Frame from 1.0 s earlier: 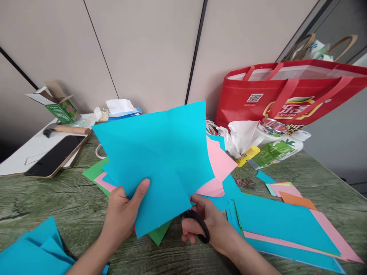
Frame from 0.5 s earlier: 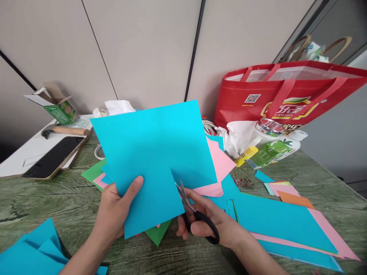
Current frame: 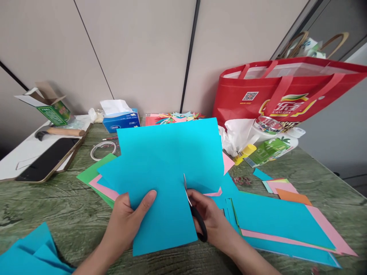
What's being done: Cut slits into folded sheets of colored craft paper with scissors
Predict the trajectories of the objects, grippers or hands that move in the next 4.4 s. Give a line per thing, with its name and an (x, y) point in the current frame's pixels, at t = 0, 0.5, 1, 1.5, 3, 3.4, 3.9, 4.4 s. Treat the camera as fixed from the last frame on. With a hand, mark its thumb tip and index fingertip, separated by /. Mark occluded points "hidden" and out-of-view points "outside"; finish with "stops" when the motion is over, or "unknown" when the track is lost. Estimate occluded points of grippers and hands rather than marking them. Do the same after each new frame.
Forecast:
turquoise craft paper sheet: (168, 177) (169, 178) (170, 178) (170, 178) (146, 200) (160, 215) (173, 208) (159, 180)
black-handled scissors: (193, 209) (194, 209) (194, 207) (194, 207) (216, 198) (203, 185) (222, 177) (192, 208)
left hand: (155, 192)/(153, 198) (158, 196)/(154, 206) (158, 197)/(153, 204) (158, 195)/(155, 198) (131, 174)/(134, 167) (144, 191)/(149, 181) (145, 182)/(150, 175) (137, 175)/(137, 173)
right hand: (182, 220)/(175, 199) (180, 222)/(178, 204) (181, 221)/(179, 204) (182, 217)/(178, 203) (215, 203)/(203, 192) (196, 190)/(195, 181) (210, 177)/(216, 168) (192, 223)/(178, 211)

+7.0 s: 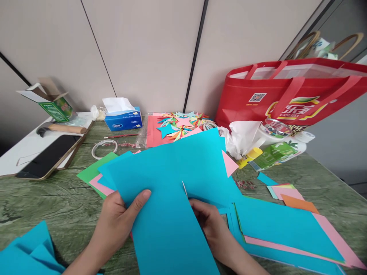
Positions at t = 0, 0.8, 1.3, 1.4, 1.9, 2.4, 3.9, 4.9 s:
left hand: (146, 194)/(146, 186) (156, 195)/(156, 191) (152, 192)/(154, 186) (152, 192)/(154, 185) (153, 191)/(155, 186) (152, 192)/(154, 184) (156, 194)/(158, 188) (156, 195)/(159, 185)
right hand: (177, 224)/(173, 210) (181, 232)/(174, 204) (182, 232)/(172, 202) (181, 232)/(171, 202) (185, 229)/(171, 205) (183, 227)/(172, 207) (179, 231)/(174, 204) (180, 221)/(177, 211)

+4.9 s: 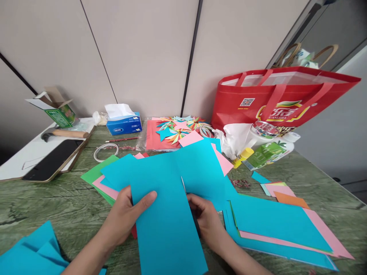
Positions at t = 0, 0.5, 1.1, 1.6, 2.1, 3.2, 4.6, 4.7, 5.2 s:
turquoise craft paper sheet: (174, 199) (156, 204) (163, 222) (171, 214) (159, 207) (145, 209) (171, 218) (170, 218) (171, 199)
black-handled scissors: (185, 188) (195, 213) (205, 184) (208, 179) (185, 202) (182, 168) (214, 169) (214, 172) (209, 163)
left hand: (156, 191)/(158, 183) (140, 174)/(141, 166) (150, 184)/(153, 178) (151, 184)/(153, 187) (144, 179)/(149, 177) (136, 174)/(143, 170) (144, 178)/(146, 179) (145, 178)/(147, 181) (145, 175)/(146, 177)
right hand: (178, 215)/(175, 206) (184, 225)/(182, 220) (194, 189)/(197, 179) (197, 184)/(202, 176) (184, 205)/(176, 199) (175, 167)/(179, 164) (200, 175)/(204, 165) (200, 177)/(204, 167) (198, 167)/(200, 158)

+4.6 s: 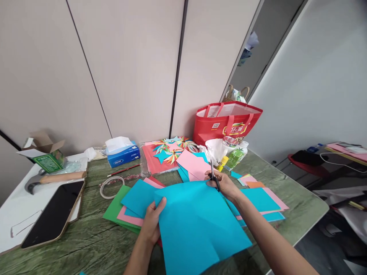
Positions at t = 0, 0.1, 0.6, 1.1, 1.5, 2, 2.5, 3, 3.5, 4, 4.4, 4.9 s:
turquoise craft paper sheet: (198, 223) (198, 223) (192, 208) (194, 209) (198, 219) (197, 221) (185, 209) (183, 208) (196, 222) (197, 225) (198, 225) (192, 220)
black-handled scissors: (214, 176) (214, 179) (209, 173) (210, 175) (215, 178) (223, 183) (203, 213) (201, 214) (208, 213) stops
left hand: (169, 198)/(169, 199) (170, 197)/(170, 201) (169, 195)/(168, 197) (173, 198)/(173, 196) (174, 199)/(173, 196) (173, 200)/(169, 194) (169, 197)/(165, 193) (167, 198)/(161, 190) (177, 200)/(171, 196) (178, 202)/(170, 199) (178, 202)/(168, 200) (176, 201)/(165, 199)
right hand: (207, 183)/(205, 176) (207, 185)/(206, 177) (203, 178)/(201, 171) (204, 178)/(204, 171) (209, 181)/(210, 173) (215, 184)/(213, 176) (203, 223)/(194, 220) (199, 226)/(196, 226) (205, 225)/(192, 218) (204, 226)/(192, 215) (204, 220)/(192, 212) (207, 222)/(194, 214)

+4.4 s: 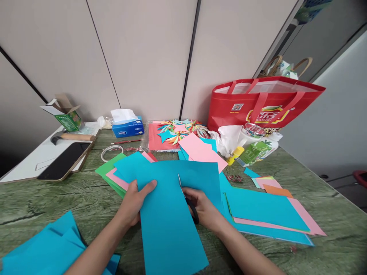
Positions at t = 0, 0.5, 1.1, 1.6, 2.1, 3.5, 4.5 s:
black-handled scissors: (186, 199) (189, 201) (193, 193) (186, 200) stops
right hand: (178, 205)/(169, 193) (182, 208)/(173, 197) (187, 199)/(183, 192) (179, 208)/(175, 206) (177, 210)/(178, 206) (175, 205)/(172, 200) (175, 206)/(173, 199)

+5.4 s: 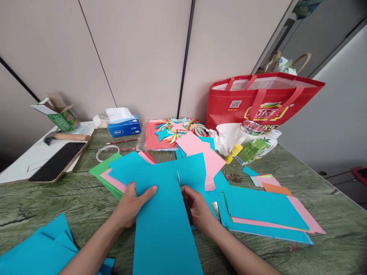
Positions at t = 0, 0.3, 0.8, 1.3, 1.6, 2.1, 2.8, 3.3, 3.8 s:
turquoise craft paper sheet: (168, 208) (168, 208) (168, 208) (168, 207) (167, 208) (170, 215) (169, 218) (168, 216) (168, 215)
right hand: (171, 208)/(171, 198) (171, 207)/(172, 199) (172, 207)/(174, 201) (173, 206)/(176, 202) (172, 204)/(176, 203) stops

